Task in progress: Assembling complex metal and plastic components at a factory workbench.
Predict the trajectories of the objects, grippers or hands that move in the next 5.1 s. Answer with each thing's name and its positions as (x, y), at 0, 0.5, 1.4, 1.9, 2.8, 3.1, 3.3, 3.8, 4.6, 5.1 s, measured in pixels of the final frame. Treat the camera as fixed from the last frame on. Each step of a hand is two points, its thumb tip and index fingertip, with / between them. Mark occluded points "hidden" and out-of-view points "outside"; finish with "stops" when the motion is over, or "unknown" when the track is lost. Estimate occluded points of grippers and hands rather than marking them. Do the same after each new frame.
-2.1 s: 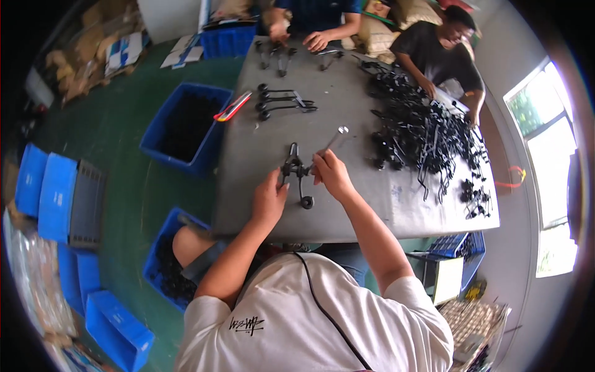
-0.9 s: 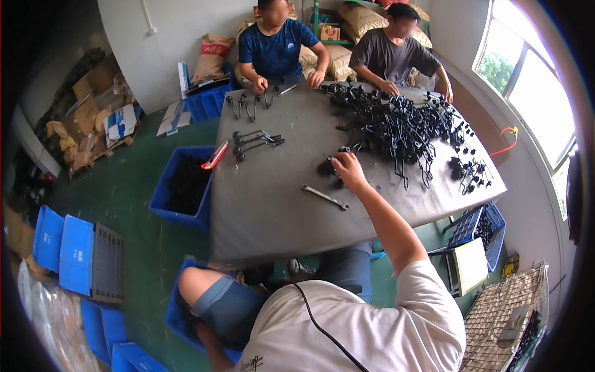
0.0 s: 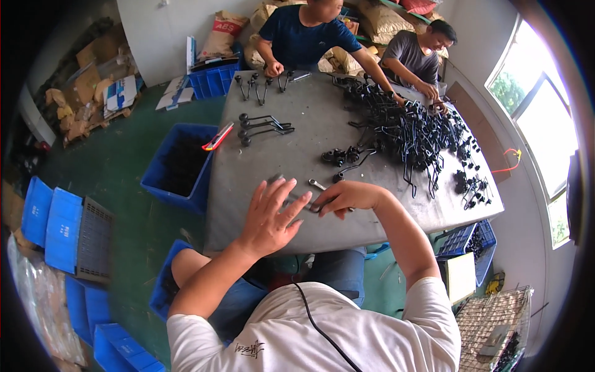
silver wrench: (323, 189) (329, 193) (364, 187) stops
black V-shaped wire bracket: (299, 200) (283, 193) (255, 173) (252, 178) (252, 178) (252, 178) (252, 178) (252, 178) (252, 178) (256, 174)
black bolted clamp: (332, 157) (332, 157) (320, 172) (299, 200) (306, 202) (305, 202) (305, 201) (306, 199) (309, 199) (299, 201)
left hand: (295, 220)/(309, 193) (281, 206)/(267, 179) (264, 185)/(249, 163) (296, 211)/(298, 188) (301, 208)/(300, 192) (300, 206)/(299, 191) (301, 206)/(300, 190) (301, 205)/(299, 190) (301, 204)/(300, 188) (259, 190)/(249, 171)
right hand: (325, 205)/(316, 199) (343, 206)/(336, 195) (326, 172)/(321, 160) (323, 195)/(315, 186) (317, 204)/(316, 199) (319, 202)/(319, 196) (317, 202)/(315, 196) (317, 200)/(316, 193) (317, 207)/(312, 190) (322, 204)/(322, 189)

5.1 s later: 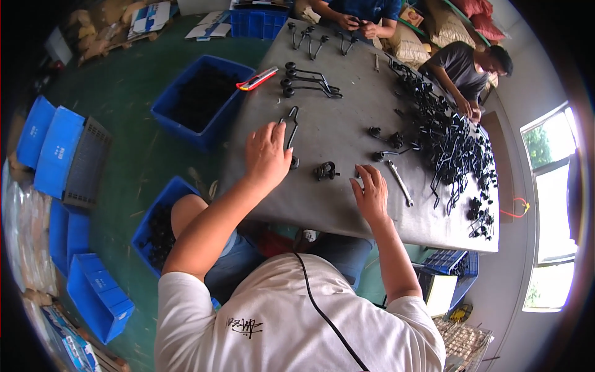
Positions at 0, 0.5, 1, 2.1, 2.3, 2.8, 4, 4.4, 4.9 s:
black V-shaped wire bracket: (290, 130) (291, 141) (311, 160) (310, 159) (310, 159) (309, 158) (307, 160) (306, 159) (303, 154)
black bolted clamp: (325, 171) (332, 171) (312, 159) (309, 154) (309, 154) (309, 153) (304, 156) (304, 153) (302, 149)
small black clamp plate: (359, 177) (362, 172) (366, 166) (363, 170) (364, 171) (361, 169) (364, 164) stops
left hand: (289, 148)/(284, 124) (281, 155)/(280, 137) (305, 172)/(297, 148) (307, 168)/(310, 148) (307, 168)/(310, 148) (306, 168)/(309, 147) (302, 168)/(307, 146) (305, 166)/(307, 142) (294, 157)/(288, 136)
right hand: (348, 182)/(353, 167) (342, 173)/(338, 158) (326, 160)/(322, 143) (356, 171)/(362, 162) (366, 172)/(377, 166) (354, 174)/(365, 166) (320, 159)/(320, 154) (310, 154)/(314, 148) (363, 168)/(374, 159)

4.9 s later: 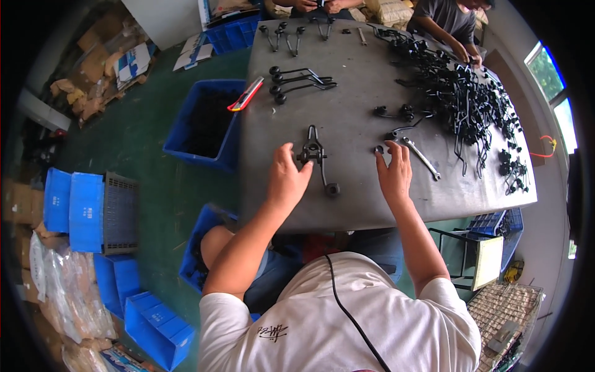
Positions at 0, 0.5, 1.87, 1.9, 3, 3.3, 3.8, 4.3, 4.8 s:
black V-shaped wire bracket: (314, 156) (315, 153) (327, 162) (327, 162) (335, 167) stops
black bolted clamp: (311, 152) (312, 149) (322, 156) (321, 156) (329, 158) stops
small black clamp plate: (378, 150) (359, 156) (328, 156) (328, 156) (336, 164) stops
small black nut: (403, 175) (403, 175) (404, 179) (402, 179) (363, 169) (342, 165) stops
left hand: (306, 163)/(293, 144) (310, 161)/(296, 157) (316, 162)/(312, 162) (314, 162)/(310, 162) (325, 166)/(317, 166) stops
right hand: (379, 153)/(387, 141) (358, 155)/(356, 151) (401, 182)/(405, 173) (400, 183)/(403, 174) (363, 173)/(366, 166) (344, 171)/(346, 162) (344, 170)/(346, 163) stops

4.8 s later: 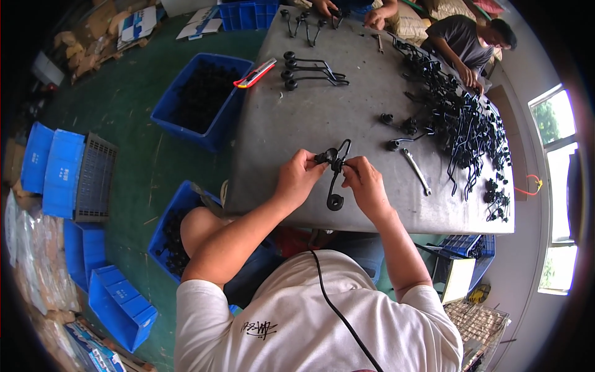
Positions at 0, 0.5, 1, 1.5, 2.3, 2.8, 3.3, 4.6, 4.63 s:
silver wrench: (416, 172) (416, 172) (416, 172) (416, 172) (416, 172) (393, 172) (354, 191) (457, 203) (457, 203)
black V-shaped wire bracket: (337, 167) (338, 169) (339, 168) (339, 167) (333, 160) (325, 153) (328, 154) (140, 216) (149, 219)
black bolted clamp: (332, 157) (333, 158) (334, 158) (334, 156) (332, 155) (323, 149) (325, 151) (139, 213) (148, 217)
left hand: (324, 165)/(316, 163) (327, 166)/(318, 163) (327, 163)/(318, 160) (326, 163)/(318, 160) (325, 166)/(315, 153) (319, 161)/(307, 147) (318, 163)/(309, 148) (140, 223)/(132, 222) (149, 227)/(141, 226)
right hand: (344, 171)/(348, 166) (345, 167)/(352, 167) (359, 162)/(352, 173) (356, 158)/(353, 171) (379, 163)/(385, 163) (387, 172)/(391, 168) (347, 182)/(347, 174) (397, 128)/(408, 115) (400, 129)/(410, 116)

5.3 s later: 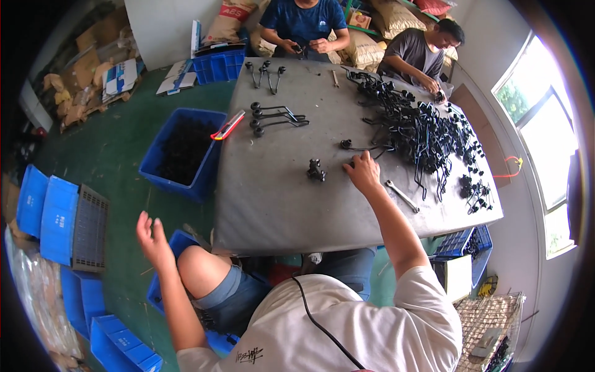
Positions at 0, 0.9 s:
black V-shaped wire bracket: (370, 151) (276, 183)
left hand: (157, 222)/(146, 214) (267, 194)/(266, 188)
right hand: (347, 163)/(354, 155) (314, 175)/(319, 159)

